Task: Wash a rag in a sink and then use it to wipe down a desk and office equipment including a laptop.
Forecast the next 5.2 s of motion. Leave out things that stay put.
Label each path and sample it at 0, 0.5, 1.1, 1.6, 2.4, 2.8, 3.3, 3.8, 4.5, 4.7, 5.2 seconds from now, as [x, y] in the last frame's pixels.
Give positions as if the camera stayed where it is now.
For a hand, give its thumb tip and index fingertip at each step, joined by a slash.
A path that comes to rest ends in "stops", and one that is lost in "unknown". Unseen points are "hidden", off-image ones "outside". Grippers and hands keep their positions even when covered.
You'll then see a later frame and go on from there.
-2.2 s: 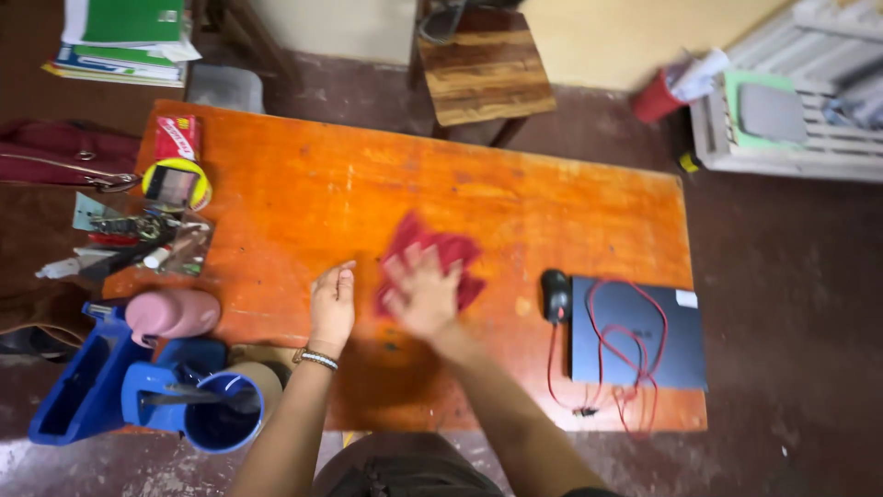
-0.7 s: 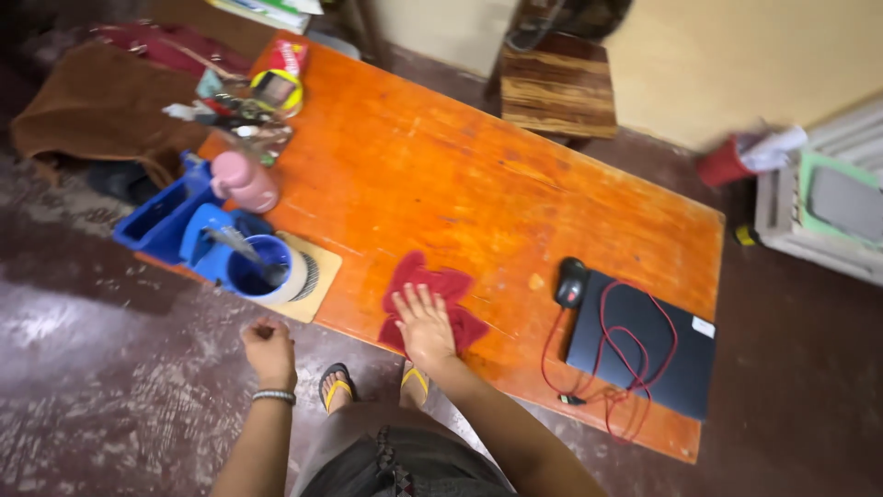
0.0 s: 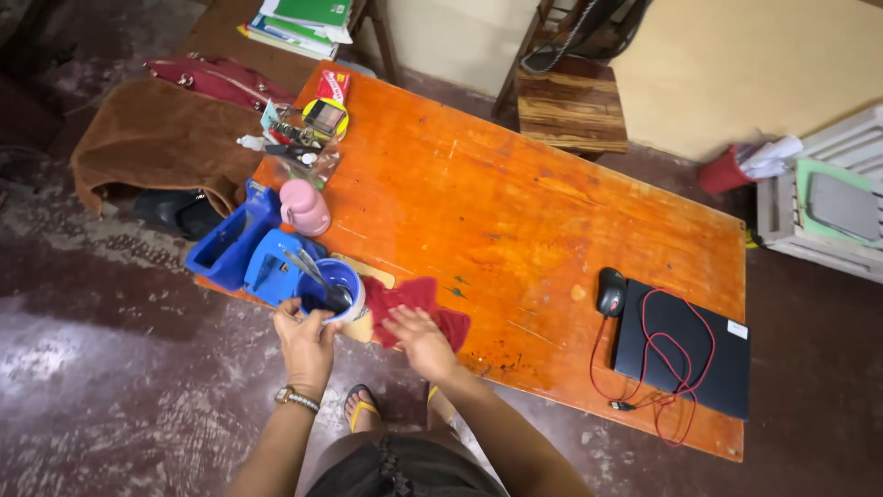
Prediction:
red rag: [414, 312] [463, 307] [436, 295] [367, 288] [371, 307] [384, 272] [417, 306] [399, 264] [478, 289] [496, 281] [482, 265]
blue and white mug with utensils: [333, 291] [397, 267] [439, 223] [428, 224] [428, 224] [428, 224] [428, 224] [428, 224] [428, 224] [428, 224] [435, 221]
square wooden coaster with mesh center: [359, 297] [359, 297] [359, 297] [352, 296] [343, 295] [343, 310] [369, 306] [329, 310] [369, 288] [378, 279] [386, 279]
left hand: [339, 326]/[329, 315] [391, 299]/[389, 289] [411, 252]/[411, 226] [327, 327]/[309, 322] [318, 322]/[315, 320] [319, 317]/[318, 319] [334, 329]/[343, 332] [270, 326]/[274, 322] [331, 304]/[333, 299] [352, 300]/[340, 288] [421, 229]/[419, 217]
right hand: [403, 344]/[387, 320] [443, 327]/[435, 303] [391, 302]/[379, 287] [331, 315]/[321, 291] [347, 350]/[331, 327] [340, 298]/[336, 269] [401, 346]/[389, 316] [351, 285]/[352, 242] [461, 304]/[455, 282] [476, 281]/[477, 259] [458, 229]/[449, 208]

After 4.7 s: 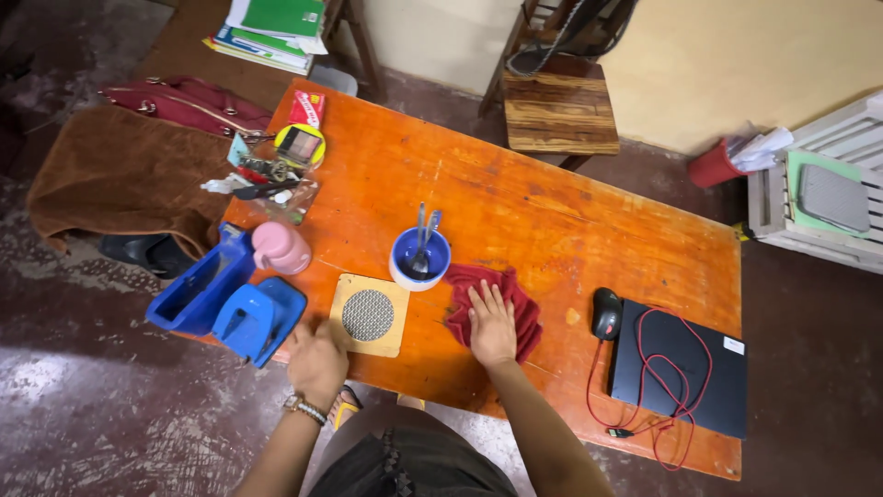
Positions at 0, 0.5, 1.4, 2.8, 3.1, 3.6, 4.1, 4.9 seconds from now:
red rag: [491, 312] [477, 295] [466, 300] [369, 269] [364, 330] [385, 318] [423, 322] [313, 289]
blue and white mug with utensils: [419, 260] [426, 258] [371, 308] [463, 264] stops
square wooden coaster with mesh center: [368, 315] [376, 316] [377, 319] [455, 278] stops
pink bottle: [280, 248] [280, 248] [280, 248] [280, 248] [288, 253] [317, 255] [430, 214] [419, 217]
left hand: [342, 341]/[328, 327] [411, 262]/[409, 248] [357, 312]/[329, 298] [287, 330]/[240, 288] [309, 276]/[253, 232] [331, 263]/[302, 237] [439, 223]/[423, 191] [262, 318]/[249, 286]
right hand: [471, 312]/[471, 289] [450, 257]/[441, 237] [470, 280]/[464, 265] [346, 293]/[340, 266] [360, 362]/[345, 349] [381, 348]/[368, 333] [387, 345]/[378, 330] [293, 320]/[271, 292]

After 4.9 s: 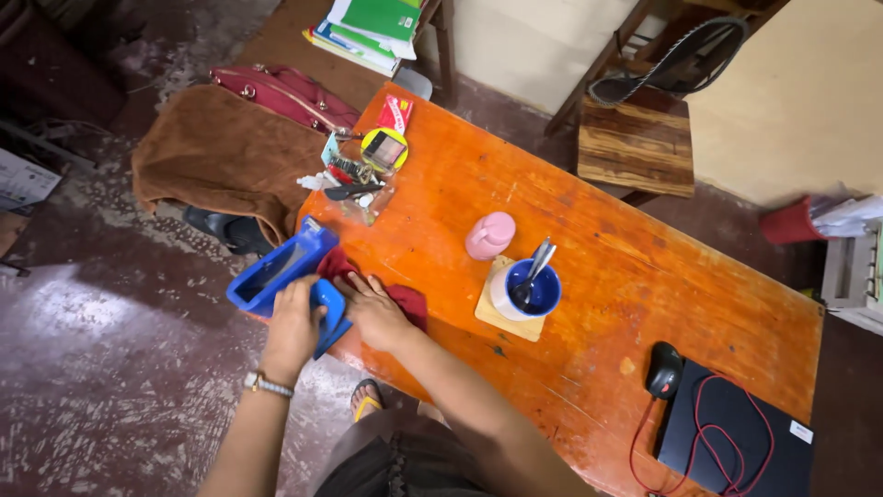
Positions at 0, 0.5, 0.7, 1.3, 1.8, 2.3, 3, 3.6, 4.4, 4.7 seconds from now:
red rag: [373, 290] [441, 318] [444, 327] [429, 320] [433, 358] [419, 353] [426, 308] [381, 326] [426, 284] [379, 275]
light blue hole punch: [327, 315] [370, 307] [388, 303] [385, 303] [386, 303] [388, 302] [383, 336] [374, 319] [405, 278] [397, 271]
dark blue tape dispenser: [280, 268] [280, 268] [280, 268] [280, 268] [280, 268] [280, 268] [280, 268] [280, 268] [305, 278] [319, 298]
left hand: [323, 311]/[317, 278] [352, 295]/[348, 294] [370, 293]/[365, 281] [365, 294]/[357, 281] [371, 295]/[366, 294] [370, 295]/[358, 276] [367, 317]/[375, 290] [299, 321]/[333, 325] [306, 315]/[258, 296] [326, 337]/[285, 312]
right hand: [348, 316]/[333, 285] [440, 318]/[429, 303] [434, 347]/[420, 333] [412, 336]/[390, 306] [403, 374]/[392, 346] [383, 364]/[374, 333] [415, 333]/[397, 310] [381, 363]/[348, 340] [440, 279]/[436, 249] [385, 273]/[391, 252]

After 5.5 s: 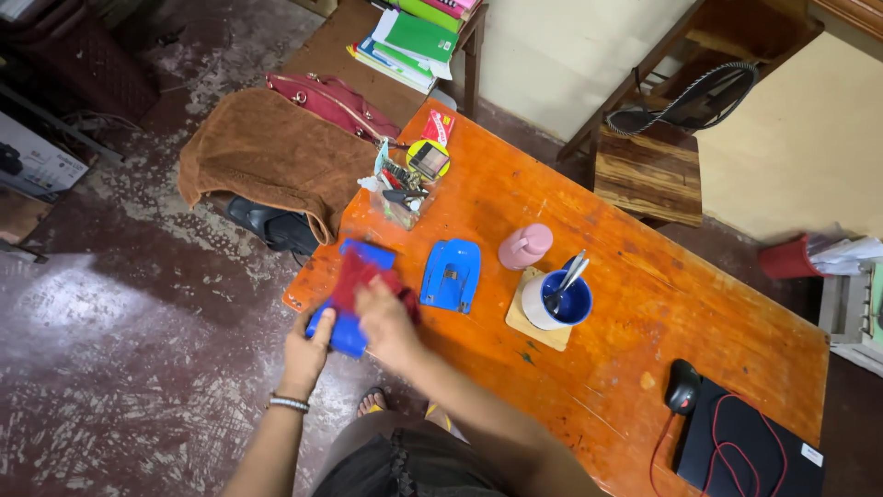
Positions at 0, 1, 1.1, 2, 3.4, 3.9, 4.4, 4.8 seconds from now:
red rag: [368, 289] [381, 281] [365, 276] [396, 250] outside outside outside outside
dark blue tape dispenser: [349, 300] [324, 317] [322, 326] [332, 307] outside outside outside outside
left hand: [335, 312]/[321, 305] [319, 359]/[317, 320] [325, 358]/[324, 324] [327, 345]/[298, 308] outside/[602, 484] outside outside outside
right hand: [361, 322]/[354, 308] [370, 289]/[367, 286] [344, 308]/[334, 305] [415, 240]/[407, 223] outside/[651, 470] outside outside outside

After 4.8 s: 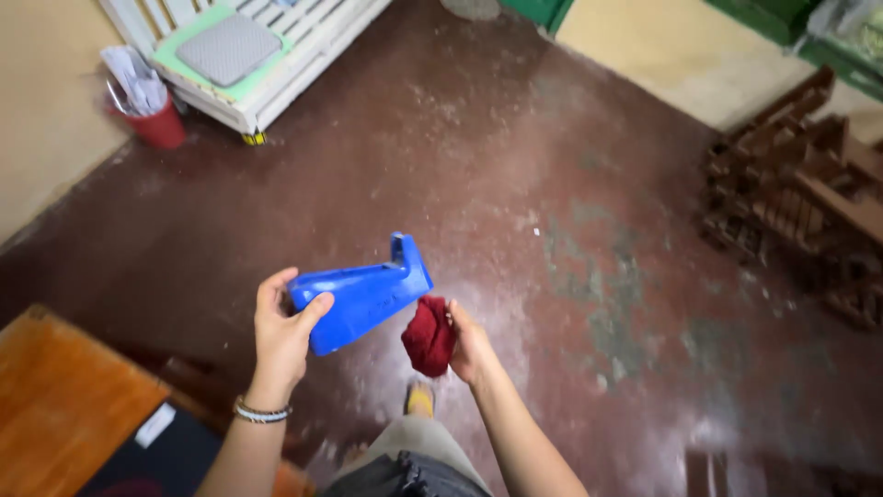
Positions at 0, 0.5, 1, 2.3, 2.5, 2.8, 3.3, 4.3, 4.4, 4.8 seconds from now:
red rag: [429, 335] [360, 199] [240, 108] [154, 105] [153, 123] [157, 124] [169, 121] [128, 124] [170, 144] [306, 208]
dark blue tape dispenser: [359, 295] [296, 177] [190, 83] [119, 80] [129, 95] [137, 100] [136, 97] [129, 96] stops
left hand: [330, 300]/[300, 272] [268, 188]/[269, 196] [172, 91]/[171, 112] [106, 85]/[98, 90] [115, 101]/[106, 105] [136, 136]/[128, 140] [121, 119]/[116, 124] [157, 135]/[165, 139] [183, 160]/[190, 162] [293, 225]/[289, 229]
right hand: [456, 299]/[435, 303] [358, 183]/[357, 184] [219, 110]/[224, 104] [132, 83]/[136, 90] [139, 99]/[144, 104] [147, 103]/[161, 108] [149, 101]/[165, 109] [98, 109]/[98, 111] [134, 136]/[134, 139] [283, 211]/[278, 234]

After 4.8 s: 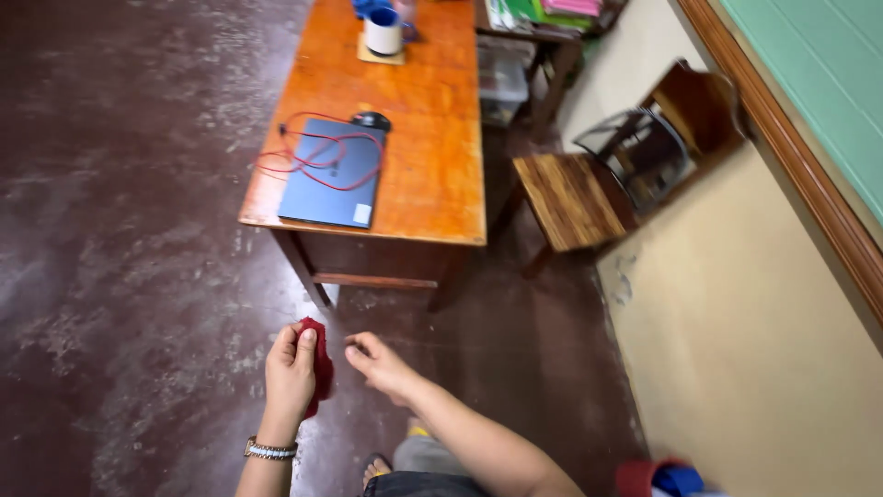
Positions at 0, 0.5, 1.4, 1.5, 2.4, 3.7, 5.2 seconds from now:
red rag: [316, 363] [237, 236] [183, 72] [195, 61] [328, 24] outside outside
left hand: [312, 331]/[319, 331] [237, 244]/[223, 229] [157, 78]/[161, 77] [166, 67]/[171, 61] outside outside outside
right hand: [347, 355]/[347, 339] [244, 217]/[228, 223] [186, 71]/[194, 61] [203, 59]/[210, 50] [300, 23]/[325, 21] outside outside

